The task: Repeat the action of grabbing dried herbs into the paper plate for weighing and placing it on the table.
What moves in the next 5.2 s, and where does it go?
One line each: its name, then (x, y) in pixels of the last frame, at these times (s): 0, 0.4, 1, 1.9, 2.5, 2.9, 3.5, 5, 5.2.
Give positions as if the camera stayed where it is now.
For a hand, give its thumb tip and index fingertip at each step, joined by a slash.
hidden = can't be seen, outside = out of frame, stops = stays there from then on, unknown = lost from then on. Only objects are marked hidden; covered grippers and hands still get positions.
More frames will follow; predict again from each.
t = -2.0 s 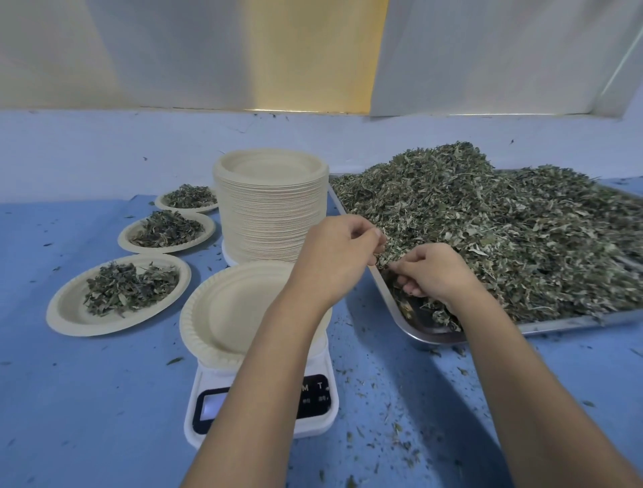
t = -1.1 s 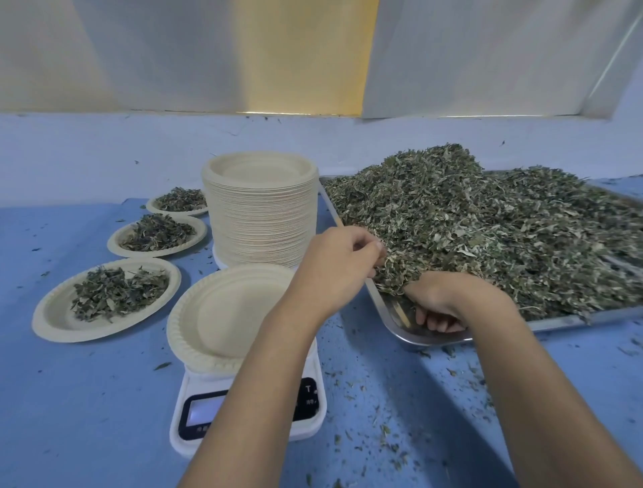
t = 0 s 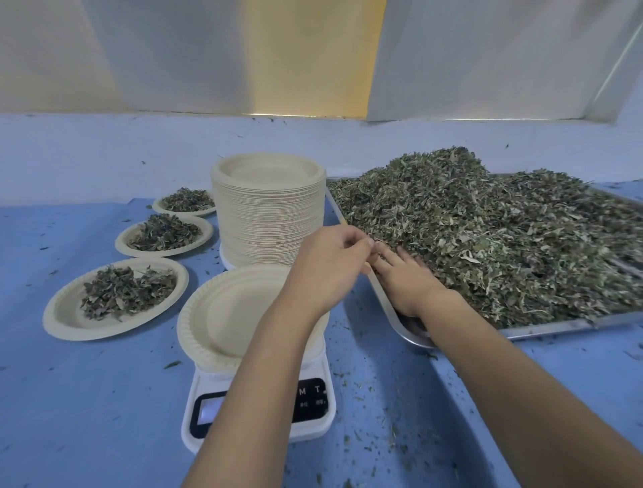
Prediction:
handful of dried herbs: hidden hidden (397, 264) (398, 249) (399, 245) (398, 246) (389, 239) (270, 241) (257, 253)
left hand: (367, 236)/(382, 249) (351, 242)/(368, 255) (369, 236)/(372, 242) (389, 215)/(408, 237) (395, 214)/(409, 236) (383, 215)/(407, 235) (367, 207)/(400, 215) (248, 201)/(280, 198) (237, 215)/(263, 214)
right hand: (378, 273)/(366, 248) (396, 276)/(383, 273) (400, 245)/(402, 230) (399, 239)/(384, 232) (417, 222)/(406, 216) (438, 217)/(421, 211) (431, 228)/(411, 224) (302, 221)/(282, 218) (280, 226)/(262, 227)

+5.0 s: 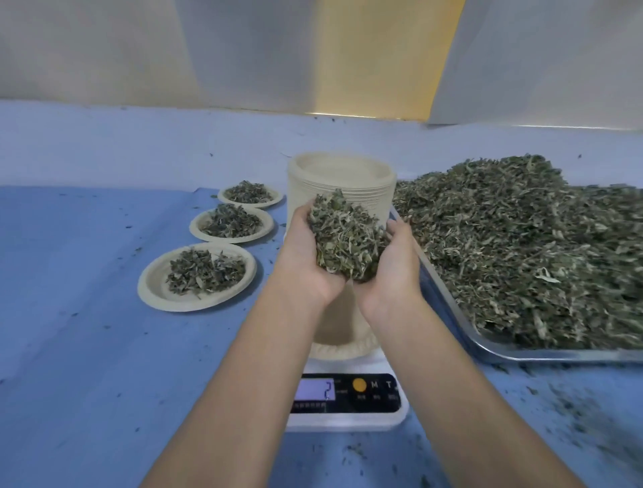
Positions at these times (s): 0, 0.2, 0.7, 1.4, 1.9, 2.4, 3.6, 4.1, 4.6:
handful of dried herbs: (347, 236) (333, 247) (326, 254) (329, 261) (331, 267) (331, 265) (311, 257) (296, 250) (280, 241)
left hand: (332, 196)/(361, 196) (319, 209)/(343, 210) (320, 220)/(337, 222) (318, 231)/(334, 227) (316, 200)/(338, 214) (330, 219)/(326, 224) (297, 217)/(302, 222) (282, 213)/(296, 221) (271, 208)/(283, 216)
right hand: (377, 219)/(360, 215) (356, 223)/(339, 223) (341, 222)/(320, 227) (343, 224)/(322, 228) (334, 221)/(328, 232) (333, 220)/(304, 226) (304, 258)/(315, 242) (327, 256)/(332, 250) (310, 261)/(309, 271)

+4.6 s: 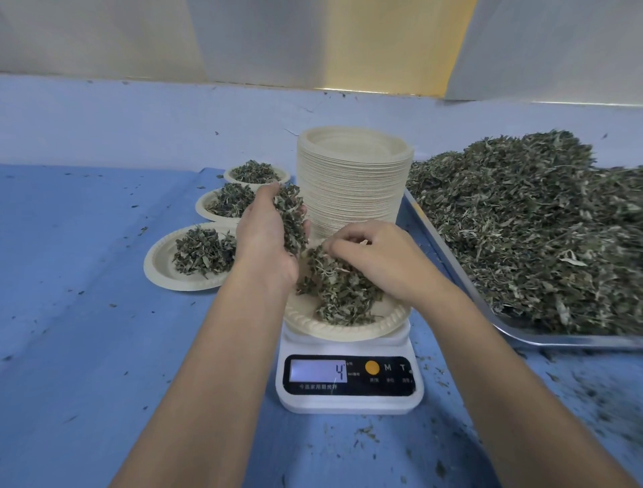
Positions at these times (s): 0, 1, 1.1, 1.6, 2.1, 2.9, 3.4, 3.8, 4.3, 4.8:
handful of dried herbs: (289, 219) (288, 214) (287, 214) (287, 216) (317, 215) (318, 222) (308, 218) (291, 215) (296, 215) (318, 220)
left hand: (280, 184)/(293, 192) (276, 178)/(290, 187) (275, 179)/(289, 189) (278, 184)/(289, 193) (308, 189)/(322, 183) (317, 188)/(312, 186) (307, 187)/(298, 187) (294, 184)/(286, 191) (299, 185)/(291, 193) (326, 188)/(324, 191)
right hand: (322, 239)/(321, 250) (308, 242)/(317, 227) (302, 260)/(312, 237) (326, 224)/(332, 220) (330, 199)/(346, 185) (318, 214)/(326, 196) (329, 216)/(331, 201) (334, 227)/(334, 219) (346, 203)/(337, 207) (324, 206)/(330, 191)

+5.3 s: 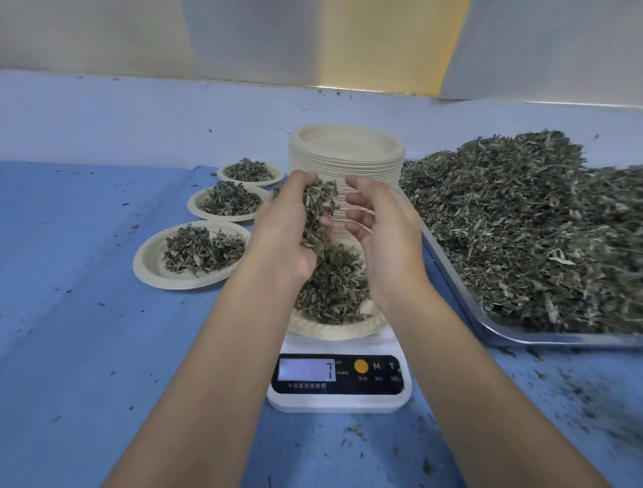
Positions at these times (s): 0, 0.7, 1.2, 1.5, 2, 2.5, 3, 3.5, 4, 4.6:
beige paper plate: (335, 291) (335, 291) (335, 291) (335, 291) (335, 291) (335, 291) (335, 291) (328, 285) (248, 264) (120, 361)
handful of dried herbs: (318, 211) (496, 217) (494, 258) hidden hidden hidden hidden hidden hidden hidden
left hand: (319, 177)/(318, 182) (507, 185)/(477, 200) (487, 183)/(508, 201) (501, 187)/(521, 227) (483, 176)/(499, 192) (460, 172)/(492, 197) (304, 194)/(319, 186) (277, 245)/(283, 232) (211, 229)/(213, 208) (89, 192)/(113, 180)
right hand: (353, 186)/(345, 183) (518, 205)/(493, 198) (515, 216)/(495, 210) (514, 215)/(499, 195) (502, 205)/(492, 178) (463, 201)/(451, 185) (395, 231)/(382, 215) (381, 243)/(366, 225) (309, 242)/(303, 241) (193, 307)/(206, 305)

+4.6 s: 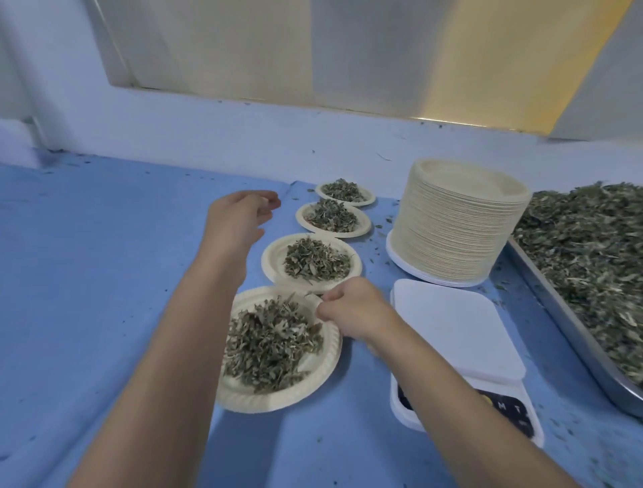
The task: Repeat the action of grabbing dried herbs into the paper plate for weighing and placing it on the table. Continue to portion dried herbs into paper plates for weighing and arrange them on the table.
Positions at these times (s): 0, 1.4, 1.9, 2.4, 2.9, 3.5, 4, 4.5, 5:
beige paper plate: (269, 347) (242, 348) stops
beige paper plate: (472, 182) (472, 182) (462, 176) (470, 145) (467, 195) (460, 304) (455, 317) (462, 320) (462, 320)
left hand: (260, 203)/(279, 195) (402, 206)/(422, 197) (404, 217)/(423, 210) (400, 198)/(421, 206) (398, 197)/(409, 179) (399, 266)/(396, 272) (392, 282)/(382, 291) (467, 236)/(464, 240) (586, 263)/(626, 272)
right hand: (315, 311)/(321, 311) (472, 169)/(457, 162) (467, 186)/(452, 190) (474, 192)/(453, 163) (508, 199)/(517, 160) (511, 287)/(508, 293) (504, 290)/(530, 306) (573, 260)/(557, 250) (575, 310)/(585, 291)

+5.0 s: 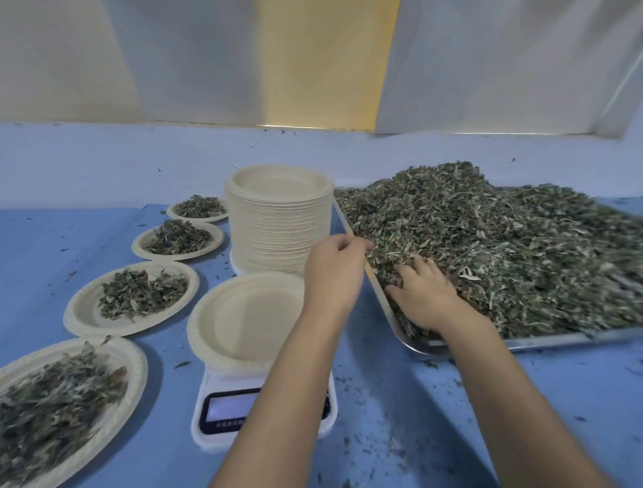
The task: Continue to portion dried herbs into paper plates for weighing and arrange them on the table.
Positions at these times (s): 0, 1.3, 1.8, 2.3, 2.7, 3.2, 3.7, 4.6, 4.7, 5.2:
handful of dried herbs: (400, 264) (410, 261) (398, 237) (290, 226) (268, 264) (268, 266) (260, 275) (218, 251) (219, 251) (222, 246)
left hand: (359, 244)/(381, 246) (376, 241)/(384, 253) (357, 230)/(384, 227) (240, 225)/(275, 208) (209, 236)/(243, 226) (262, 218)/(257, 223) (221, 232)/(232, 239) (184, 213)/(196, 222) (185, 212)/(196, 219) (189, 206)/(199, 217)
right hand: (386, 282)/(396, 262) (421, 241)/(437, 238) (412, 214)/(413, 206) (287, 210)/(285, 191) (260, 252)/(252, 226) (250, 261)/(243, 239) (252, 260)/(254, 242) (257, 267)/(244, 262) (252, 271)/(239, 272) (230, 296)/(230, 297)

